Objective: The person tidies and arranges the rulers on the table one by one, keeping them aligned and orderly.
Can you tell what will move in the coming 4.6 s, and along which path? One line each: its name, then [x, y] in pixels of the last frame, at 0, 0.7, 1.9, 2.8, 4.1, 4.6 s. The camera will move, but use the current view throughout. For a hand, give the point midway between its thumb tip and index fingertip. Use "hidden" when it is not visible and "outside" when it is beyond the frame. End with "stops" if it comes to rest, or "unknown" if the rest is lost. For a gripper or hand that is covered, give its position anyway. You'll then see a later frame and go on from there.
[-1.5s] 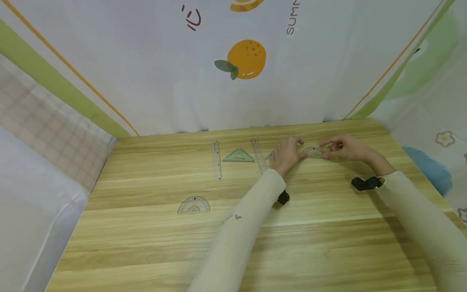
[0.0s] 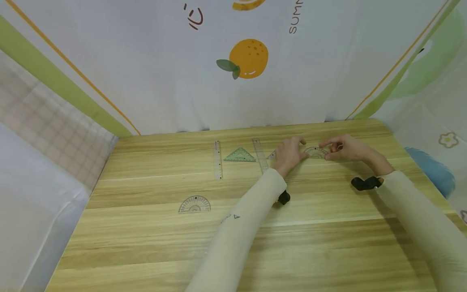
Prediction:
clear plastic protractor: [315, 152] [315, 152] [316, 151] [319, 151] [320, 140] [316, 136]
right hand: [320, 153] [319, 153] [320, 152] [323, 157] [327, 147] [324, 143]

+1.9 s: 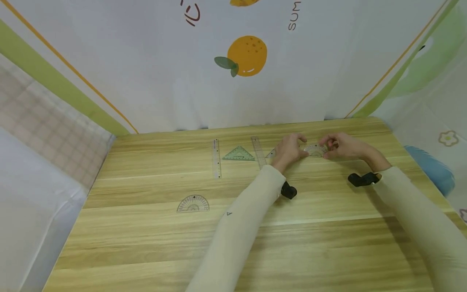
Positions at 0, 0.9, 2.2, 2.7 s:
clear plastic protractor: [315, 150] [318, 150] [320, 138] [315, 135]
left hand: [305, 148] [305, 153] [306, 141] [301, 139]
right hand: [319, 151] [323, 155] [326, 145] [323, 142]

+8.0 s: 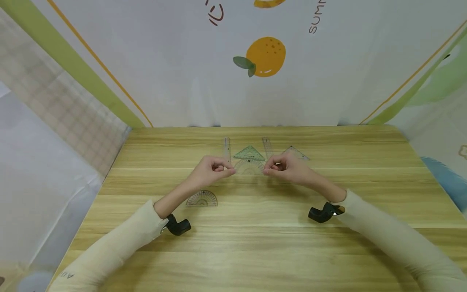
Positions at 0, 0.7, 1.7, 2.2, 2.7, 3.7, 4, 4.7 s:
clear plastic protractor: [249, 167] [242, 176] [238, 187] [237, 190] [237, 192] [236, 194] stops
left hand: [231, 172] [224, 181] [219, 195] [218, 198] [219, 199] [218, 202] stops
right hand: [262, 174] [254, 183] [251, 194] [250, 196] [250, 199] [249, 201] stops

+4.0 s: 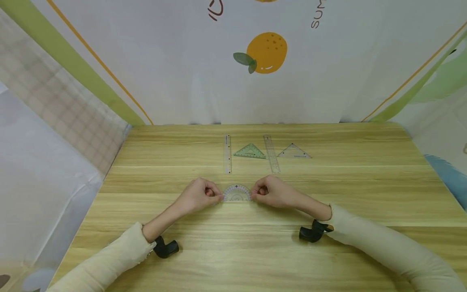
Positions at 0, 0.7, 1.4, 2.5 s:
left hand: [219, 201] [218, 202] [218, 199] [218, 183]
right hand: [250, 200] [249, 201] [252, 197] [257, 182]

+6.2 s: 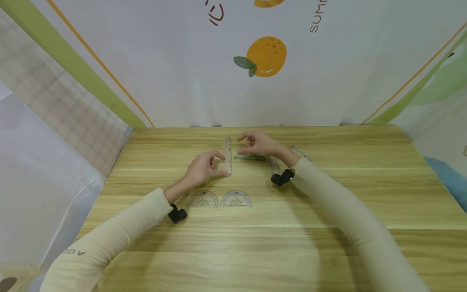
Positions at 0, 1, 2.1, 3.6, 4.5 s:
right hand: [233, 147] [228, 143] [226, 142] [226, 138] [222, 129]

